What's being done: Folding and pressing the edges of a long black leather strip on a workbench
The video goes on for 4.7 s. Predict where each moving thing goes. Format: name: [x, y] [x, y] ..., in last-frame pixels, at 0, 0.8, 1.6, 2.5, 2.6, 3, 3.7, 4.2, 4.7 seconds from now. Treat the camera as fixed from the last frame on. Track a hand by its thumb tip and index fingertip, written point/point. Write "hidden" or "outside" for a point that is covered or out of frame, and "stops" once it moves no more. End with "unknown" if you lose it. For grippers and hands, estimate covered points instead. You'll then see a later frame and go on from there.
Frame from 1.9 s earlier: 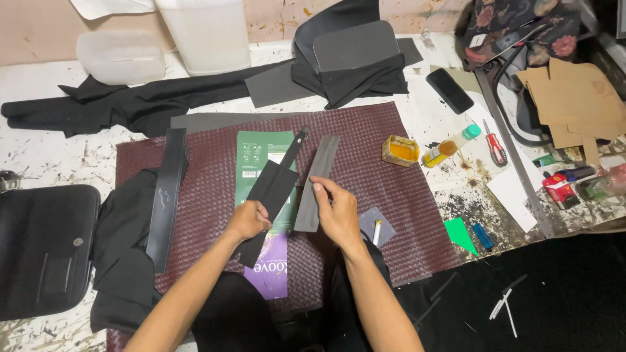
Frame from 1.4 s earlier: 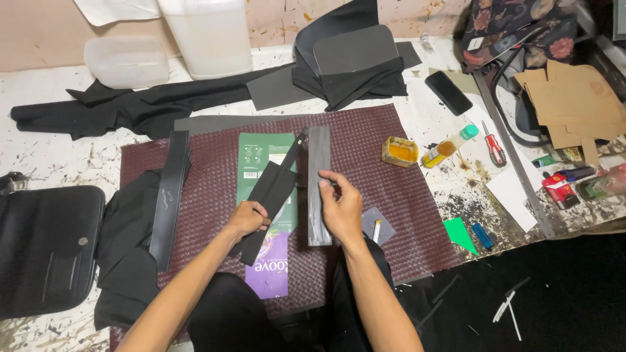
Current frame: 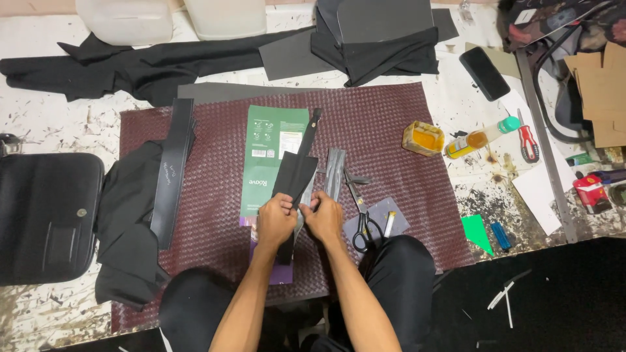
left hand: [292, 211]/[291, 203] [292, 210]/[288, 204] [289, 206]/[289, 200] [292, 200]/[291, 196] [292, 200]/[292, 196] [292, 197]/[291, 195] [291, 196]/[290, 191] [290, 184]/[292, 182] [291, 185]/[292, 181]
right hand: [302, 208]/[310, 201] [301, 209]/[308, 205] [299, 205]/[308, 205] [301, 203]/[310, 200] [301, 200]/[309, 202] [300, 200]/[308, 201] [301, 194]/[306, 199] [305, 193]/[307, 195] [313, 177]/[321, 178]

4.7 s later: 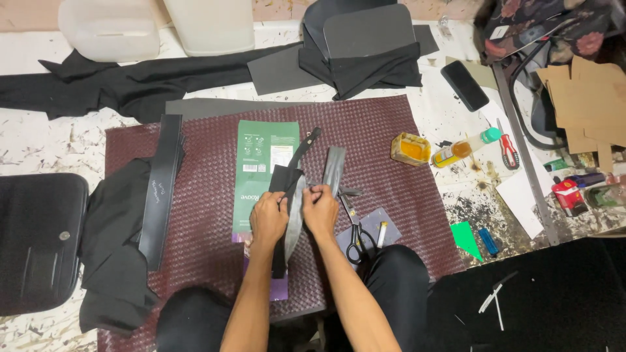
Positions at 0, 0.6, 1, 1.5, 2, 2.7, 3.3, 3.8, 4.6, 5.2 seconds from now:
black leather strip with zipper tail: [283, 191] [289, 195] [287, 198] [288, 205] [286, 207] [287, 209] [290, 211] [289, 218] stops
grey glue-coated strip: [295, 215] [295, 227] [295, 225] [295, 223] [293, 225] [294, 228] [297, 228] [296, 233] stops
left hand: [284, 199]/[284, 195] [295, 193]/[293, 187] [286, 188]/[288, 184] [295, 183]/[291, 174] [289, 178]/[292, 173] [292, 177]/[294, 162] [295, 183]/[295, 163] [294, 185]/[291, 167] [293, 182]/[293, 167] [303, 177]/[304, 175]
right hand: [306, 191]/[314, 191] [298, 202]/[299, 190] [301, 203]/[297, 189] [301, 202]/[298, 186] [300, 203]/[299, 183] [299, 204]/[299, 180] [303, 202]/[300, 183] [295, 202]/[296, 181] [297, 200]/[296, 180] [302, 200]/[305, 178]

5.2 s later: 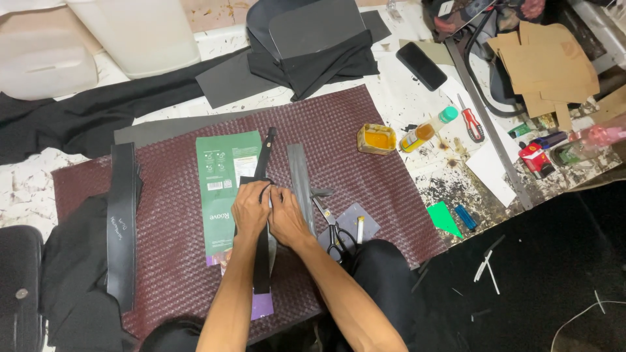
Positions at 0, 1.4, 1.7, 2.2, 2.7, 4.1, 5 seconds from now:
black leather strip with zipper tail: [263, 233] [248, 205] [249, 206] [249, 201] [246, 199] [238, 197] [238, 197]
grey glue-coated strip: [273, 246] [268, 208] [268, 207] [269, 202] [266, 201] [260, 199] [260, 199]
left hand: [268, 187]/[270, 185] [263, 241]/[255, 245] [256, 241]/[251, 246] [253, 231]/[250, 231] [265, 244]/[257, 238] [259, 245]/[256, 236] [258, 245]/[254, 233]
right hand: [272, 211]/[271, 188] [267, 252]/[264, 233] [270, 248]/[264, 233] [267, 243]/[263, 225] [271, 246]/[276, 228] [270, 240]/[273, 227] [269, 242]/[273, 226]

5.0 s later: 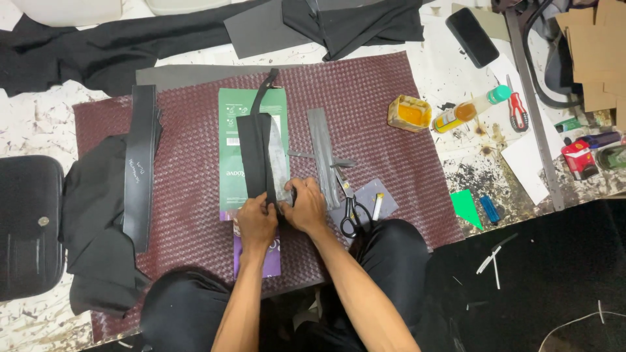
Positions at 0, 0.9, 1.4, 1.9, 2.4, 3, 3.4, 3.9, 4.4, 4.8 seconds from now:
black leather strip with zipper tail: [255, 156] [255, 156] [254, 157] [274, 162] [275, 162] [275, 163] [275, 157] [274, 151] [270, 151] [269, 152]
grey glue-coated strip: [278, 161] [278, 161] [277, 162] [293, 165] [300, 150] [299, 157] [298, 162] [295, 158] [287, 164] [288, 163]
left hand: [270, 207]/[267, 195] [270, 207]/[268, 196] [267, 207]/[266, 198] [253, 204]/[251, 196] [264, 218]/[258, 212] [269, 214]/[274, 213] [265, 205]/[266, 202] [259, 200]/[253, 198] [244, 199]/[246, 197] [258, 207]/[253, 202]
right hand: [282, 205]/[288, 191] [280, 204]/[287, 192] [279, 205]/[287, 192] [285, 224]/[278, 216] [278, 217]/[287, 203] [277, 219]/[284, 207] [282, 217]/[284, 200] [277, 211]/[263, 186] [269, 210]/[257, 185] [263, 209]/[269, 172]

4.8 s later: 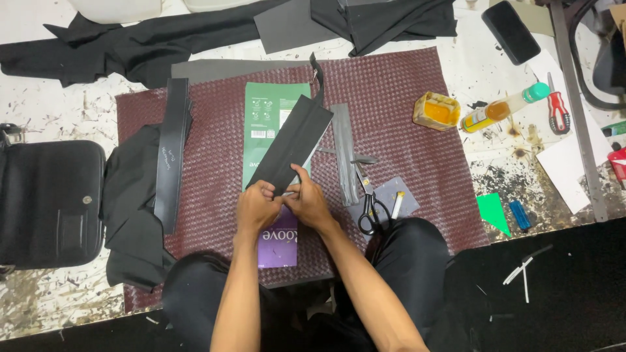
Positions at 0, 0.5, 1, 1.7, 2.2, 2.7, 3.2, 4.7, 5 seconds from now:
black leather strip with zipper tail: [291, 145] [290, 146] [300, 144] [299, 143] [296, 139] [292, 143] [293, 145] [294, 162] [294, 161]
grey glue-coated strip: [310, 156] [307, 161] [315, 162] [314, 161] [313, 153] [310, 156] [312, 156] [303, 186] [303, 185]
left hand: [278, 199]/[274, 193] [260, 200]/[269, 193] [278, 196]/[276, 190] [281, 193]/[276, 191] [282, 191]/[281, 188] [280, 189]/[276, 182] [281, 189]/[277, 185] [273, 213]/[278, 207] [288, 200]/[287, 196]
right hand: [283, 200]/[291, 164] [282, 195]/[297, 188] [289, 195]/[296, 197] [288, 194]/[295, 198] [286, 194]/[293, 198] [284, 199]/[295, 193] [281, 198]/[297, 191] [336, 170]/[354, 152] [346, 168]/[346, 161]

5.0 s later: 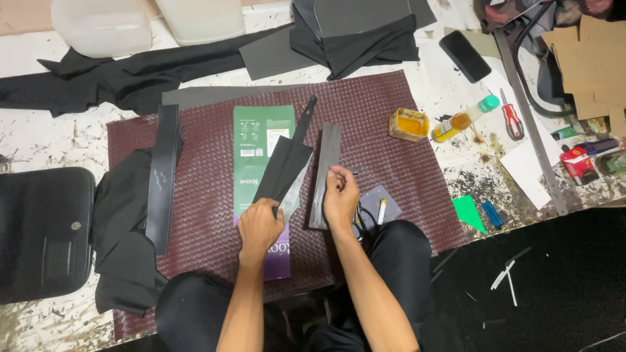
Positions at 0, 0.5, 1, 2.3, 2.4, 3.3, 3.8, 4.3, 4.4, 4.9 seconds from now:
black leather strip with zipper tail: [283, 174] [278, 175] [275, 179] [282, 211] [282, 211] [282, 215] stops
grey glue-coated strip: [292, 196] [289, 196] [286, 209] [291, 219] [292, 219] [290, 224] [290, 226] [291, 224] [290, 224] hidden
grey glue-coated strip: [325, 176] [305, 215] [299, 229] [298, 232] [298, 234] [298, 235] [298, 235] [299, 233] [298, 233] [294, 231]
left hand: [279, 211]/[278, 208] [276, 202]/[278, 194] [278, 201]/[277, 197] [286, 182]/[284, 181] [287, 182]/[285, 181] [289, 182]/[286, 181] [287, 182]/[287, 178] [291, 182]/[288, 173] stops
right hand: [332, 176]/[331, 171] [310, 202]/[315, 193] [295, 202]/[302, 191] [302, 195]/[307, 201] [301, 196]/[306, 203] [298, 194]/[301, 194] [298, 187]/[303, 191] [300, 180]/[302, 190] [301, 180]/[302, 191] [297, 181]/[296, 187]

